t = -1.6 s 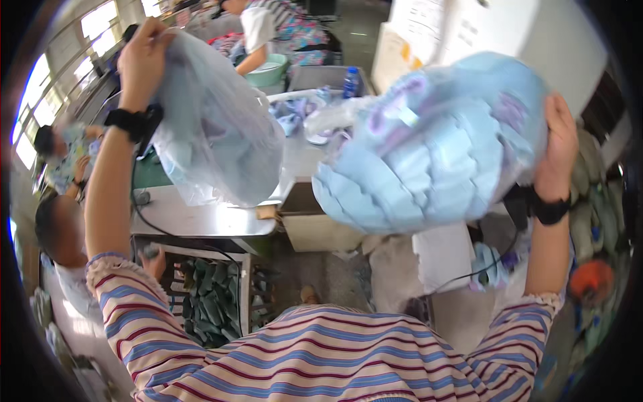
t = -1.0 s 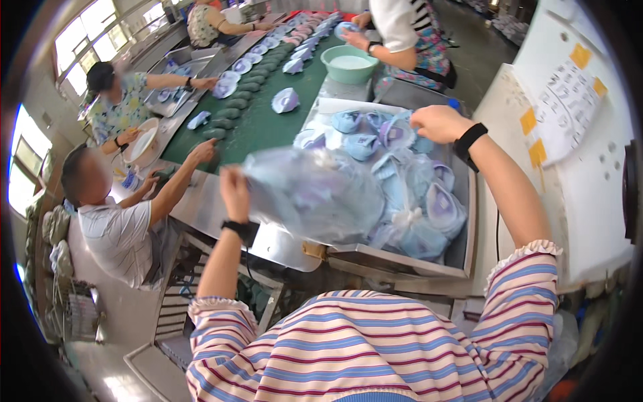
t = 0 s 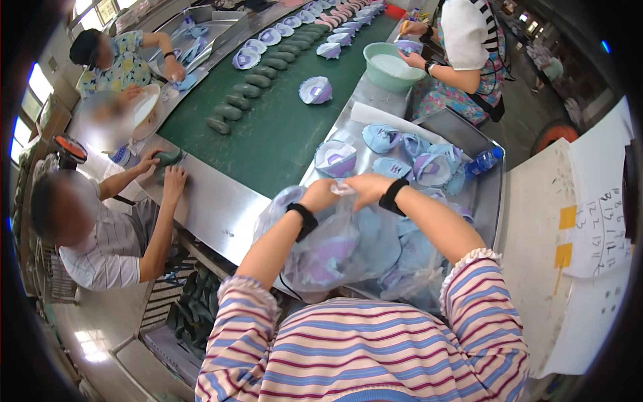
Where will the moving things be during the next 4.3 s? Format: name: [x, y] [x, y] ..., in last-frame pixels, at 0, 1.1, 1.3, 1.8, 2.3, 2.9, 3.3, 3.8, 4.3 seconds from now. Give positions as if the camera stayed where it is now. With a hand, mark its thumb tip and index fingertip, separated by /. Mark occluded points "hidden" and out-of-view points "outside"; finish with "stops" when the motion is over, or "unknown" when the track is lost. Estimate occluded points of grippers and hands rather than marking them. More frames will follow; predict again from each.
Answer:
translucent plastic bag of shoe uppers: [330, 239] [320, 257] [321, 221] [313, 228] [337, 227] [312, 217] [313, 207] [314, 212] [326, 218]
stack of blue shoe uppers: hidden hidden hidden hidden hidden [307, 190] [307, 190] [312, 189] [328, 203]
left hand: [342, 195]/[337, 188] [327, 220]/[319, 187] [226, 202]/[227, 199] [206, 181]/[209, 177] [264, 275]/[265, 272] [247, 197]/[237, 178] [283, 194]/[302, 182] [276, 196]/[310, 168] [298, 224]/[329, 195]
right hand: [353, 206]/[344, 184] [345, 196]/[347, 191] [398, 161]/[402, 163] [359, 192]/[357, 190] [420, 230]/[420, 230] [372, 165]/[364, 146] [358, 166]/[348, 161] [333, 198]/[336, 177] [365, 177]/[359, 165]

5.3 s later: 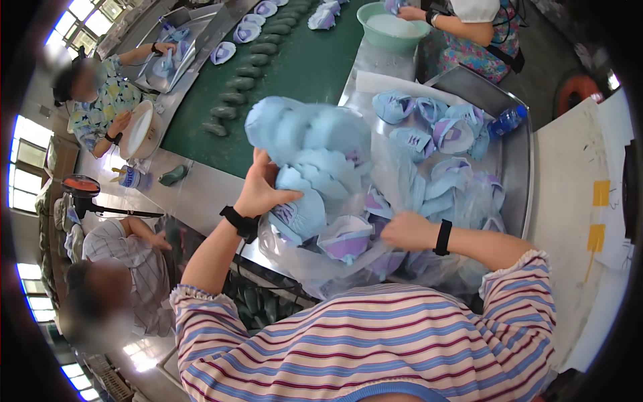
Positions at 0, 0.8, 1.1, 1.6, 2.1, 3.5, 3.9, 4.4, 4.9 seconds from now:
stack of blue shoe uppers: [306, 159] [277, 141] [290, 166] [258, 142] [249, 144] [238, 121] [241, 124] [246, 106] [281, 90]
blue and purple shoe upper: hidden hidden hidden hidden hidden hidden [291, 129] [280, 129] [361, 108]
left hand: [302, 193]/[292, 144] [257, 148]/[263, 139] [259, 165]/[270, 158] [233, 142]/[236, 135] [233, 147]/[234, 144] [233, 144]/[244, 137] [237, 150]/[236, 164] [251, 140]/[248, 151] [277, 111]/[274, 122]
right hand: [388, 240]/[389, 238] [329, 176]/[325, 180] [346, 189]/[342, 184] [341, 162]/[336, 154] [301, 132]/[292, 131] [291, 141]/[275, 127] [321, 134]/[307, 118] [312, 131]/[303, 125] [374, 97]/[358, 84]

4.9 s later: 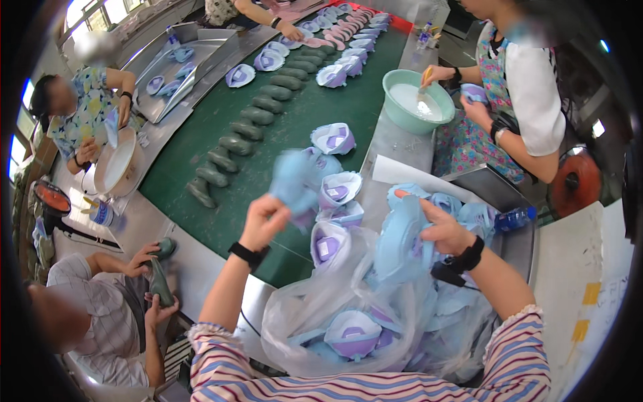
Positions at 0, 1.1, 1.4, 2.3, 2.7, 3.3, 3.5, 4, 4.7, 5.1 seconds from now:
translucent plastic bag of shoe uppers: [342, 322] [342, 322] [342, 322] [342, 322] [342, 308] [349, 302] [348, 307] [342, 313] [333, 324] [342, 328]
stack of blue shoe uppers: [299, 183] [294, 155] [286, 186] [298, 166] stops
blue and purple shoe upper: [404, 241] [439, 290] [438, 261] [172, 150] [204, 145] stops
stack of blue shoe uppers: hidden hidden hidden hidden hidden [392, 269] [399, 272] [383, 280] [314, 243] [310, 256]
left hand: [292, 211]/[285, 223] [299, 136]/[302, 135] [305, 176]/[309, 155] [196, 140]/[190, 138] [312, 324]/[318, 309] [369, 278]/[381, 266] [381, 262]/[396, 246] [365, 288]/[386, 255] [315, 272]/[286, 224] [275, 258]/[294, 245]
right hand: [424, 234]/[397, 197] [461, 285]/[447, 263] [456, 252]/[441, 229] [418, 285]/[411, 276] [390, 309]/[381, 286] [417, 265]/[411, 251] [449, 272]/[442, 252] [412, 270]/[402, 266] [440, 274]/[430, 258] [352, 302]/[343, 240]

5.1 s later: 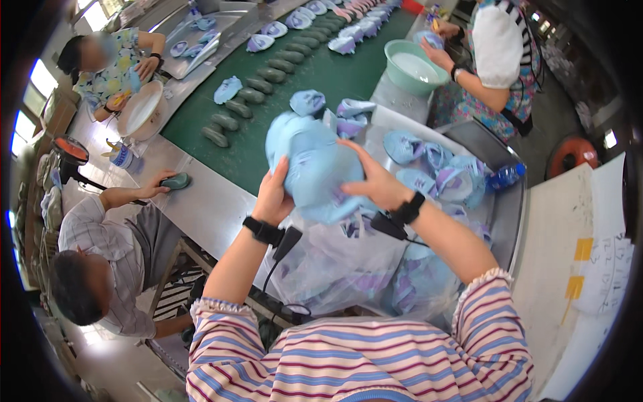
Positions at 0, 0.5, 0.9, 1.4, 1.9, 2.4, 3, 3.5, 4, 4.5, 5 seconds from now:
translucent plastic bag of shoe uppers: [337, 261] [337, 261] [337, 261] [337, 261] [337, 261] [337, 261] [353, 251] [335, 266] [335, 266] [335, 266] [338, 249]
stack of blue shoe uppers: [311, 166] [253, 144] [300, 140] [307, 155] [304, 127] [306, 133] stops
blue and purple shoe upper: hidden [308, 196] [349, 153] [340, 188] [333, 152] [192, 100] [217, 94] stops
blue and purple shoe upper: hidden hidden hidden hidden hidden hidden [381, 189] [361, 203] [323, 188] [327, 182] [190, 121]
blue and purple shoe upper: hidden hidden hidden hidden hidden hidden [418, 183] [418, 183] [388, 199] [318, 135] [318, 135]
left hand: [283, 156]/[299, 153] [243, 158]/[262, 146] [292, 144]/[284, 151] [296, 151]/[274, 152] [296, 126]/[297, 123] [188, 98]/[181, 105] [364, 232]/[369, 206] [344, 192]/[352, 193] [332, 167]/[334, 173] [318, 177]/[313, 169] [288, 164]/[292, 149]
right hand: [343, 191]/[339, 145] [330, 213]/[328, 206] [353, 154]/[353, 135] [346, 186]/[343, 173] [346, 150]/[342, 129] [364, 171]/[358, 162] [429, 243]/[426, 221] [379, 209]/[371, 185] [392, 187]/[372, 172] [346, 176]/[343, 170] [349, 256]/[344, 247]

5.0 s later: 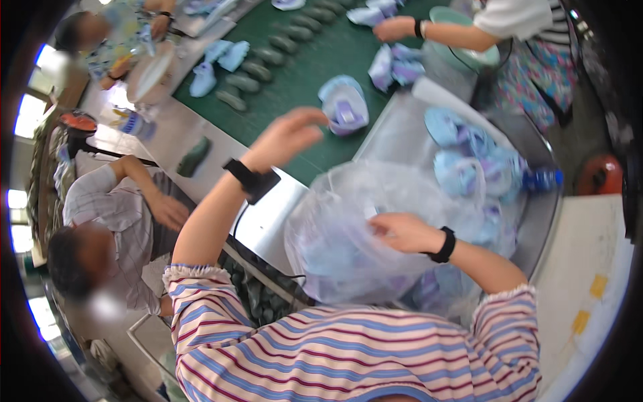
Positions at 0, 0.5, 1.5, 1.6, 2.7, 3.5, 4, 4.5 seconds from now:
translucent plastic bag of shoe uppers: [362, 233] [357, 246] [358, 238] [358, 238] [358, 238] [365, 241] [345, 235] [344, 251]
blue and purple shoe upper: hidden hidden [348, 201] [348, 206] [316, 140] [207, 91] stops
small stack of blue shoe uppers: hidden hidden hidden hidden hidden hidden [289, 218] [346, 218]
left hand: [313, 136]/[319, 118] [284, 227]/[279, 206] [327, 226]/[338, 211] [329, 234]/[338, 217] [292, 140]/[290, 131] [305, 259]/[306, 234] [269, 278]/[267, 277] [283, 239]/[277, 215]
right hand: [376, 248]/[371, 236] [384, 284]/[381, 280] [409, 249]/[396, 217] [420, 246]/[405, 208] [377, 185]/[375, 159] [335, 328]/[311, 322] [303, 222]/[289, 216] [353, 198]/[333, 190]

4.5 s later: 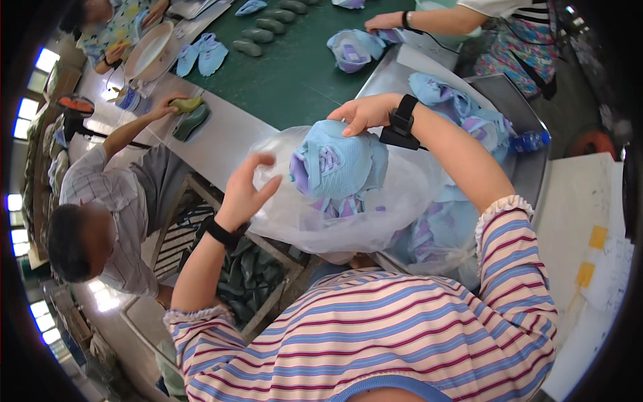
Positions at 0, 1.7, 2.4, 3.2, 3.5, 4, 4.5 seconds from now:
translucent plastic bag of shoe uppers: [347, 201] [347, 201] [359, 197] [359, 206] stops
small stack of blue shoe uppers: [338, 161] [199, 36] hidden hidden hidden hidden hidden
bunch of blue shoe uppers: hidden hidden [338, 218] [313, 202] [256, 199] [262, 175] [275, 151]
blue and purple shoe upper: hidden hidden hidden [353, 210] [374, 205] [368, 167] [341, 188]
left hand: [278, 180]/[273, 158] [226, 48]/[221, 47] [332, 222]/[322, 201] [300, 184]/[304, 176] [236, 181]/[246, 161] [261, 149]/[270, 145] [291, 138]/[314, 133]
right hand: [343, 139]/[325, 136] [371, 179]/[363, 170] [355, 206]/[362, 189] [350, 201]/[363, 188] [371, 206]/[367, 202] [391, 145]/[370, 137] [373, 177]/[355, 159]

